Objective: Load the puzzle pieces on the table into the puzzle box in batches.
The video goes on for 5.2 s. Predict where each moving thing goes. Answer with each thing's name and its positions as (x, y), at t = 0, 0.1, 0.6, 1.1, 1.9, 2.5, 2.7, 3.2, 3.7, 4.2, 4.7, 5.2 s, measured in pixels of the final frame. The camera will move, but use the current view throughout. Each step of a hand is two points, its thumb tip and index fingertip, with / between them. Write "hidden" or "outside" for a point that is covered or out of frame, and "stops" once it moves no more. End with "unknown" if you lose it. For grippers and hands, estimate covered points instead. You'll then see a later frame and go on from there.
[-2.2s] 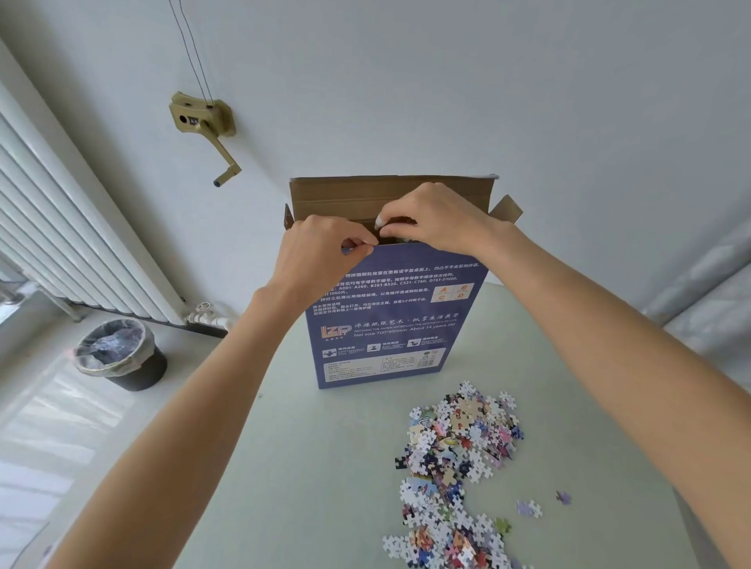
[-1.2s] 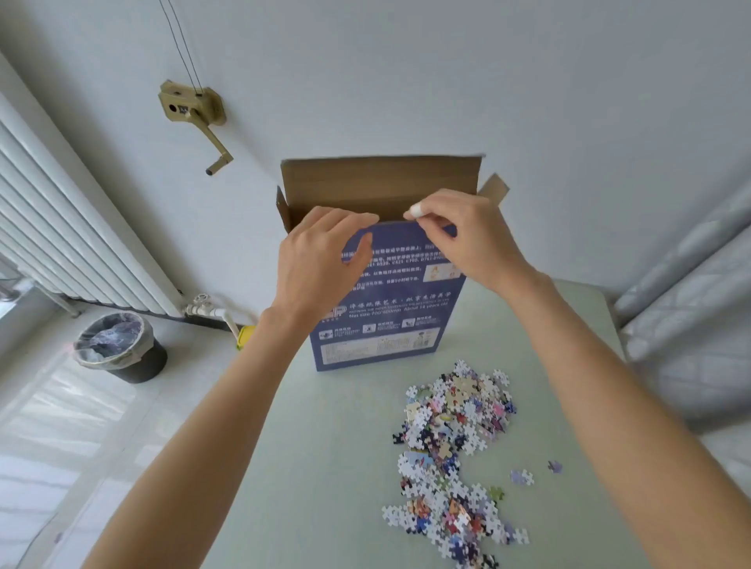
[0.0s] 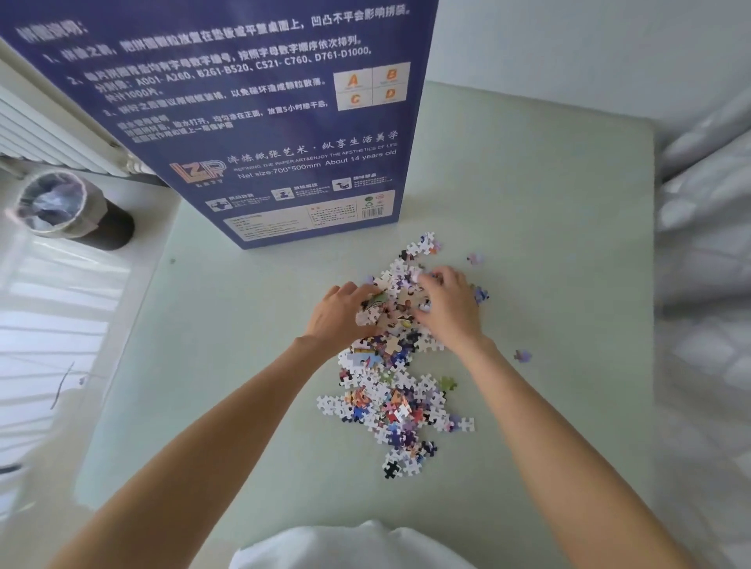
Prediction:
pile of puzzle pieces: (393, 364) (396, 371) (390, 389) (327, 402) (327, 402) (327, 402) (327, 402) (327, 402) (327, 402) (327, 402) (370, 394) (373, 380)
handful of puzzle pieces: hidden hidden hidden (359, 319) (300, 218) outside outside hidden hidden hidden hidden hidden
handful of puzzle pieces: hidden hidden hidden (396, 325) (436, 280) outside outside outside hidden hidden hidden hidden
left hand: (383, 324)/(379, 284) (377, 328)/(374, 295) (379, 355)/(370, 300) (365, 327)/(367, 309) (292, 224)/(300, 198) outside outside outside outside (365, 349)/(354, 291) (371, 378)/(368, 319) (373, 367)/(369, 321)
right hand: (409, 305)/(419, 276) (411, 312)/(418, 286) (386, 342)/(409, 306) (386, 330)/(392, 310) (407, 291)/(416, 266) outside outside outside outside (437, 362)/(455, 326) (370, 378)/(407, 329) (384, 367)/(399, 337)

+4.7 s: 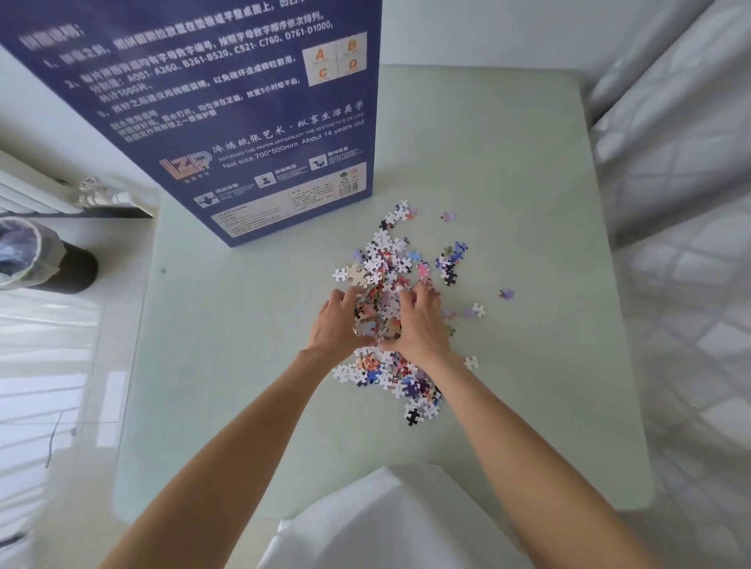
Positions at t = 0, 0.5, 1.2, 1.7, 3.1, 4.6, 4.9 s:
pile of puzzle pieces: (387, 328) (379, 323) (376, 326) (380, 344) stops
handful of puzzle pieces: hidden hidden (363, 316) (359, 310) outside hidden hidden
handful of puzzle pieces: hidden hidden (394, 316) (401, 313) outside hidden hidden
left hand: (377, 340)/(363, 289) (378, 329)/(365, 289) (371, 321)/(366, 300) (362, 312)/(358, 302) outside outside (331, 236)/(335, 213)
right hand: (377, 341)/(400, 291) (388, 327)/(395, 299) (385, 340)/(392, 298) (392, 322)/(400, 307) outside outside (427, 238)/(419, 219)

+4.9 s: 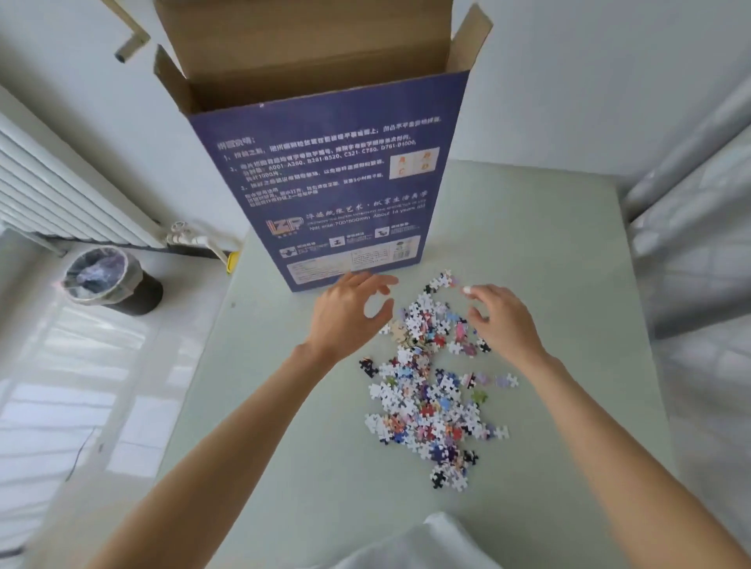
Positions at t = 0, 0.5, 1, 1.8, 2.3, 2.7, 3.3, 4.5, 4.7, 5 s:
pile of puzzle pieces: (425, 393) (431, 386) (432, 424) (432, 441) (423, 402) stops
handful of puzzle pieces: hidden hidden hidden hidden (396, 392) (389, 391) (383, 342) hidden hidden hidden
handful of puzzle pieces: hidden hidden hidden hidden (420, 393) (438, 386) (468, 357) (341, 57) hidden hidden
left hand: (390, 294)/(395, 276) (428, 371)/(412, 314) (421, 434)/(411, 367) (409, 410)/(405, 382) (399, 394)/(400, 385) (388, 389)/(383, 390) (394, 344)/(391, 337) (306, 97)/(315, 96) (303, 97)/(314, 96) (306, 94)/(313, 84)
right hand: (470, 307)/(464, 290) (435, 336)/(438, 303) (436, 435)/(432, 372) (418, 424)/(431, 378) (415, 404)/(415, 378) (426, 394)/(440, 389) (445, 367)/(448, 356) (329, 77)/(343, 60) (327, 82)/(331, 68) (342, 50)/(336, 53)

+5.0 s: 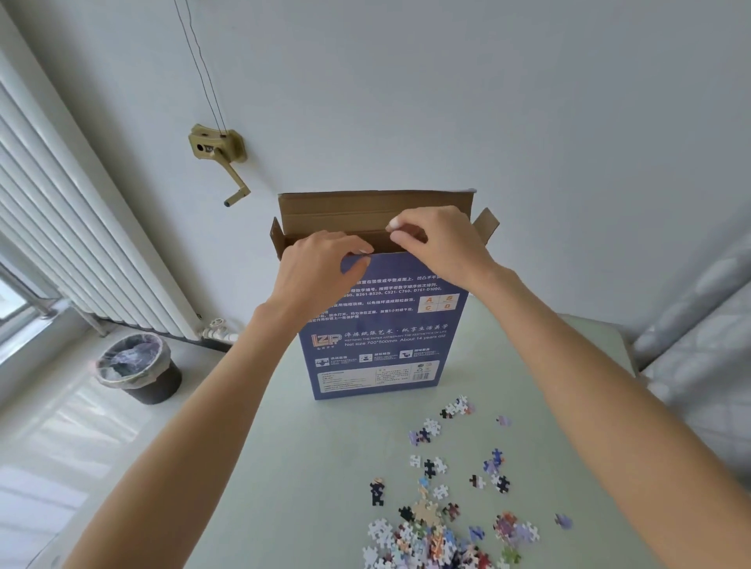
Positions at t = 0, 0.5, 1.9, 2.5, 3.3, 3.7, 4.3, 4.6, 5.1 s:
pile of puzzle pieces: (428, 540) (428, 540) outside outside stops
handful of puzzle pieces: hidden hidden hidden (392, 538) (365, 486) (389, 258) hidden hidden hidden
handful of puzzle pieces: hidden hidden hidden (421, 544) (472, 515) (485, 341) (396, 225) (388, 238) hidden
left hand: (365, 253)/(370, 246) (392, 395)/(401, 379) (399, 563)/(398, 509) (396, 550)/(399, 526) (376, 494)/(379, 477) (383, 265)/(391, 246) (369, 244)/(373, 243) (364, 252)/(369, 250) (355, 248)/(365, 244)
right hand: (394, 229)/(389, 229) (484, 447)/(474, 425) outside/(423, 513) (410, 561)/(418, 522) (458, 513)/(461, 505) (466, 341)/(470, 330) (396, 224)/(388, 216) (379, 243)/(379, 241) (395, 227)/(379, 232)

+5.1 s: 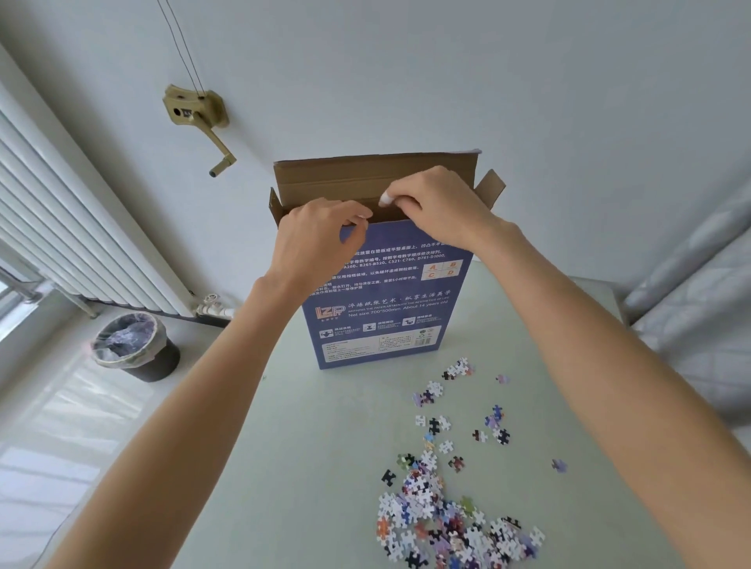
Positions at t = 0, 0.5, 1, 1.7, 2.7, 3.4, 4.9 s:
pile of puzzle pieces: (440, 522) (440, 522) (440, 522) (445, 526) (427, 507) (428, 479) (428, 479)
handful of puzzle pieces: hidden hidden hidden hidden hidden (396, 507) (354, 210)
handful of puzzle pieces: hidden hidden hidden hidden hidden (445, 505) (423, 189)
left hand: (359, 216)/(368, 211) (400, 370)/(406, 359) (450, 398)/(442, 363) (452, 501)/(449, 459) (416, 524)/(413, 493) (404, 512)/(396, 491) (366, 218)/(358, 212)
right hand: (399, 192)/(382, 198) (480, 383)/(468, 374) (521, 415)/(543, 398) (485, 512)/(473, 483) (443, 522)/(438, 484) (435, 522)/(451, 494) (412, 194)/(409, 174)

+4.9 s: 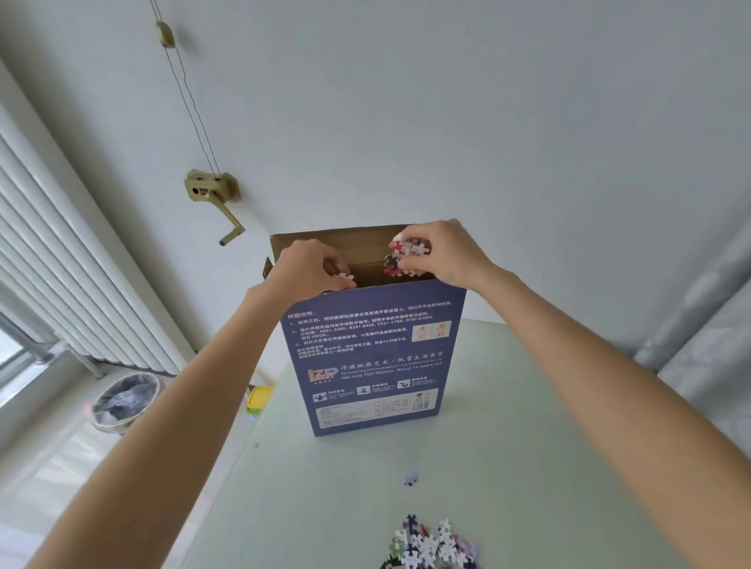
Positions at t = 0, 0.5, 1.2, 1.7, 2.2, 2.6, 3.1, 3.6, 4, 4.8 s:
pile of puzzle pieces: (429, 547) (429, 547) (429, 547) (429, 547) outside outside outside outside outside outside
handful of puzzle pieces: (406, 257) (390, 267) hidden hidden hidden hidden hidden hidden hidden hidden
left hand: (354, 284)/(346, 278) (341, 287)/(349, 269) (345, 282)/(354, 281) (407, 543)/(415, 516) outside outside outside/(394, 529) outside/(409, 551) outside outside
right hand: (396, 262)/(393, 244) (380, 277)/(373, 270) (400, 269)/(393, 266) outside outside outside/(441, 512) outside/(429, 561) outside outside outside

